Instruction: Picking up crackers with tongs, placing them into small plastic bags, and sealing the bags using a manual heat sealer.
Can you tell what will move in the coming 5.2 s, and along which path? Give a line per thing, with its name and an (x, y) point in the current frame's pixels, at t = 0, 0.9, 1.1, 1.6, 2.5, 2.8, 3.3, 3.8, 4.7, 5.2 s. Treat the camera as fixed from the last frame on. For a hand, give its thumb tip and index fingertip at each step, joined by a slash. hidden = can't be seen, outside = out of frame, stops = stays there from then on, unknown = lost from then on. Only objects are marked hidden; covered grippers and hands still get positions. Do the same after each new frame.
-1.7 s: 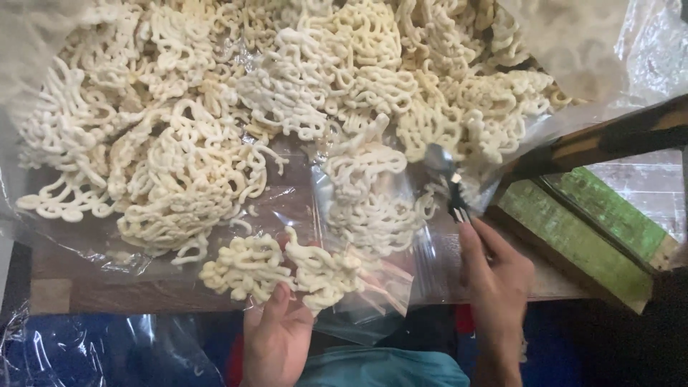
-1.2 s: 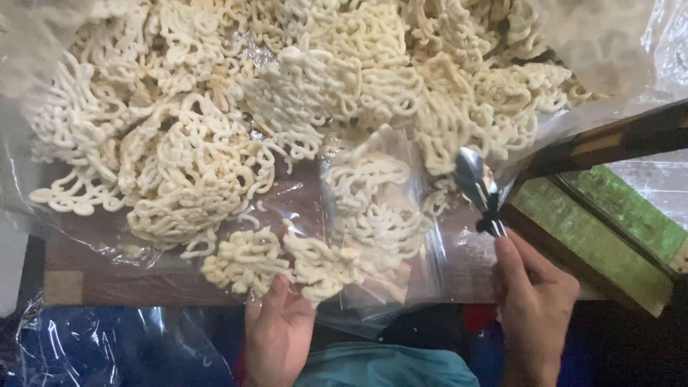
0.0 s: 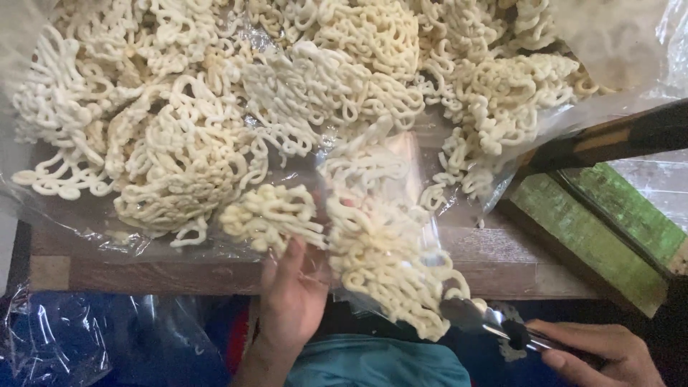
metal tongs with black band: (503, 326) (509, 312) (485, 286) (469, 281) (450, 270) (423, 253) (424, 259) (417, 255) (407, 330) (399, 201)
small clear bag with crackers: (296, 224) (270, 213) (260, 208) (275, 199) (278, 193) (266, 195) (267, 196) (288, 214) (187, 242) (240, 280)
wide cream lattice cracker: (398, 274) (401, 243) (372, 242) (365, 235) (346, 216) (333, 203) (326, 208) (327, 212) (202, 243) (240, 277)
white looped cracker with a spike: (363, 161) (363, 161) (363, 161) (363, 161) (363, 161) (363, 161) (363, 161) (363, 161) (363, 161) (414, 114)
white lattice cracker: (378, 215) (378, 215) (378, 215) (378, 215) (378, 215) (378, 215) (378, 215) (378, 215) (378, 215) (408, 178)
left hand: (300, 241)/(301, 198) (239, 211)/(266, 179) (230, 204)/(272, 174) (247, 199)/(279, 177) (248, 188)/(278, 167) (254, 191)/(276, 198) (204, 176)/(235, 146) (206, 180)/(256, 144) (148, 252)/(143, 182) (188, 292)/(197, 216)
right hand: (543, 355)/(526, 326) (530, 334)/(535, 298) (529, 317)/(536, 295) (536, 305)/(530, 298) (505, 292)/(504, 293) (481, 285)/(479, 275) (477, 279)/(477, 278) (475, 281)/(473, 276) (444, 362)/(431, 312) (421, 233)/(431, 196)

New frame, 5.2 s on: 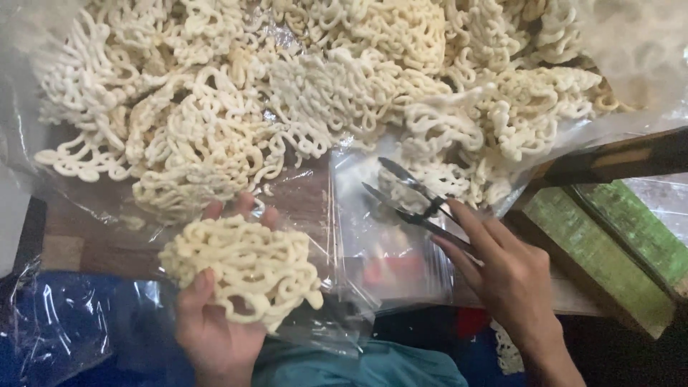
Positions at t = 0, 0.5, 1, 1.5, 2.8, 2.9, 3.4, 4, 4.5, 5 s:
metal tongs with black band: (423, 207) (437, 215) (429, 242) (401, 239) stops
small clear bag with crackers: (258, 274) (274, 276) (315, 256) (378, 295) (425, 295) (424, 295) (417, 294) (415, 282) (416, 284) (461, 280)
wide cream lattice cracker: (256, 271) (276, 274) (321, 254) (389, 289) (422, 294) (421, 294) (414, 296) (413, 285) (414, 287) (459, 279)
white looped cracker with a spike: (443, 121) (459, 102) (453, 111) stops
white lattice cracker: (432, 185) (441, 164) (434, 181) stops
left hand: (209, 282)/(219, 207) (230, 275)/(239, 206) (273, 262)/(267, 198) (300, 296)/(309, 240) (383, 267)/(388, 265) (383, 267)/(389, 261) (364, 258)/(369, 253) (370, 249)/(373, 228) (368, 243)/(371, 228) (429, 240)/(425, 225)
right hand: (437, 240)/(450, 205) (452, 258)/(465, 216) (409, 264)/(429, 232) (454, 293)/(457, 234) (487, 304)/(466, 291) (481, 289)/(472, 288) (490, 260)/(510, 266) (481, 262)/(490, 246) (492, 267)/(493, 263) (534, 279)/(547, 258)

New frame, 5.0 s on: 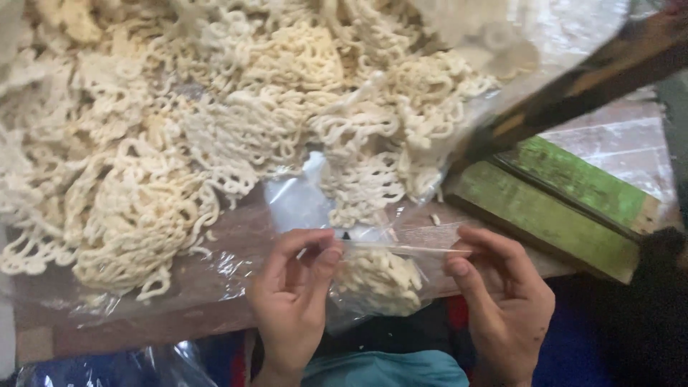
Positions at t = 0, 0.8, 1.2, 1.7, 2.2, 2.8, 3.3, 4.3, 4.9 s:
small clear bag with crackers: (382, 279) (636, 264) outside outside outside (562, 303) (531, 283) (541, 316) (524, 315)
wide cream lattice cracker: (380, 279) (632, 267) outside outside outside (561, 304) (528, 282) (540, 310) (524, 315)
left hand: (334, 251)/(331, 237) (640, 193)/(633, 188) outside outside outside (533, 252)/(529, 253) (465, 251)/(472, 202) (560, 315)/(543, 308) (379, 260)/(394, 212)
right hand: (457, 259)/(466, 235) outside outside outside outside (645, 294)/(651, 297) (609, 285)/(610, 280) (559, 312)/(555, 306) (568, 351)/(553, 316)

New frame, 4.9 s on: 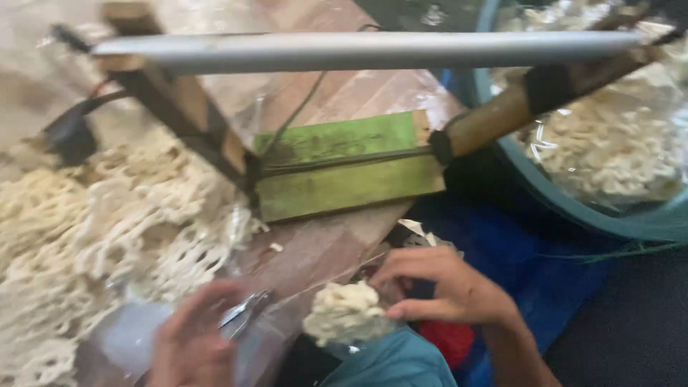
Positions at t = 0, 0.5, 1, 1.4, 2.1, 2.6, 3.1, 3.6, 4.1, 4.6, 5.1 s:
small clear bag with crackers: (346, 312) (604, 184) hidden hidden hidden hidden hidden hidden hidden hidden hidden
wide cream lattice cracker: (346, 312) (603, 186) hidden hidden hidden hidden hidden hidden hidden hidden hidden
small clear plastic bag: hidden hidden hidden hidden (181, 380) outside outside outside outside outside outside
right hand: (389, 318)/(374, 290) (669, 175)/(642, 152) (456, 270)/(442, 273) outside (231, 380)/(238, 377) outside outside/(192, 381) (245, 368)/(257, 337) outside/(231, 370) outside outside

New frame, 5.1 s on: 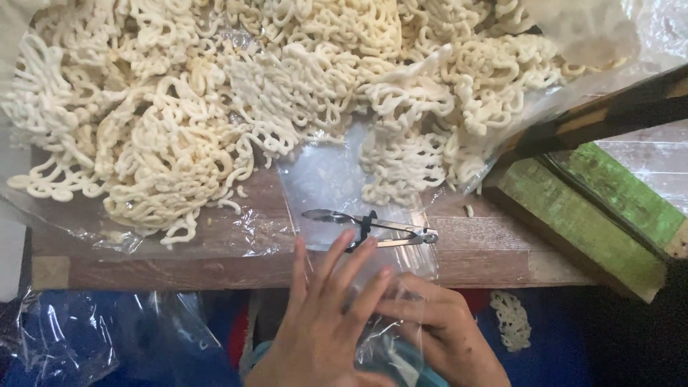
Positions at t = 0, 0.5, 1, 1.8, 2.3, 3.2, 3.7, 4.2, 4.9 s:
metal tongs with black band: (368, 229) (368, 229) (361, 234) (255, 185) (357, 142) (340, 162) (463, 12) (348, 112) (212, 5)
small clear plastic bag: (385, 333) (371, 308) (287, 304) (205, 328) (163, 325) (192, 329) (193, 328) (185, 321) (183, 326)
large dense cream cracker: (169, 172) (169, 172) (169, 172) (169, 172) (265, 106) (268, 120) outside hidden hidden
left hand: outside/(389, 273) (378, 318)/(367, 258) (312, 315)/(263, 256) (237, 346)/(173, 289) (206, 332)/(127, 286) (222, 335)/(162, 279) (224, 333)/(162, 277) (220, 327)/(158, 272) (221, 328)/(162, 267)
right hand: (384, 322)/(367, 311) (386, 347)/(381, 273) (374, 256)/(371, 213) (257, 205)/(266, 183) (374, 173)/(375, 162) (339, 186)/(349, 146) (443, 48)/(478, 57) (335, 195)/(328, 124) (205, 22)/outside

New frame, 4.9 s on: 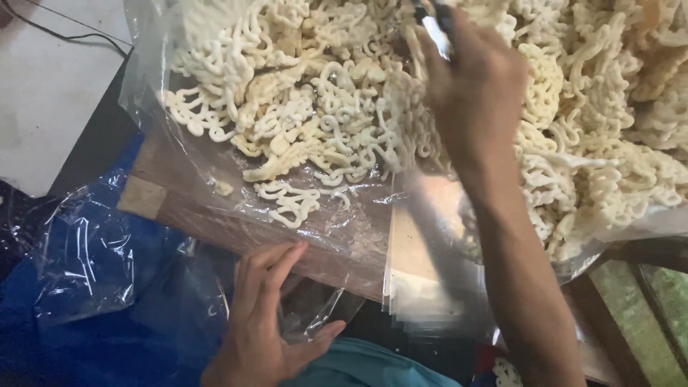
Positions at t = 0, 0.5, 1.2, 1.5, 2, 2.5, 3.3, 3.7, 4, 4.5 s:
metal tongs with black band: (434, 24) (571, 227) (471, 304) (454, 298) (423, 319) (331, 187) (460, 111) (567, 297) (556, 311) (495, 311)
small clear plastic bag: (308, 310) (334, 297) (369, 296) (366, 302) (356, 305) (284, 309) (297, 306) (359, 298) (371, 312) (370, 322)
small white cracker: hidden (504, 189) (398, 294) (385, 296) (359, 307) (265, 307) (275, 296) (340, 294) (351, 313) (354, 329)
long irregular cream cracker: (288, 154) (288, 154) (288, 154) (288, 154) (288, 154) (288, 154) (422, 68) (523, 275) (501, 287) (427, 296)
left hand: (341, 324)/(302, 245) (368, 306)/(332, 234) (378, 304)/(373, 244) (387, 323)/(376, 254) (376, 306)/(363, 256) (313, 313)/(272, 254) (328, 306)/(277, 244) (393, 311)/(356, 236) (406, 347)/(372, 251) (415, 363)/(395, 258)
right hand: (428, 38)/(440, 8) (589, 273)/(581, 314) (505, 333)/(485, 309) (489, 328)/(474, 305) (446, 356)/(445, 307) (362, 211)/(347, 167) (477, 161)/(490, 125) (487, 279)/(516, 243) (509, 321)/(533, 281) (491, 332)/(488, 294)

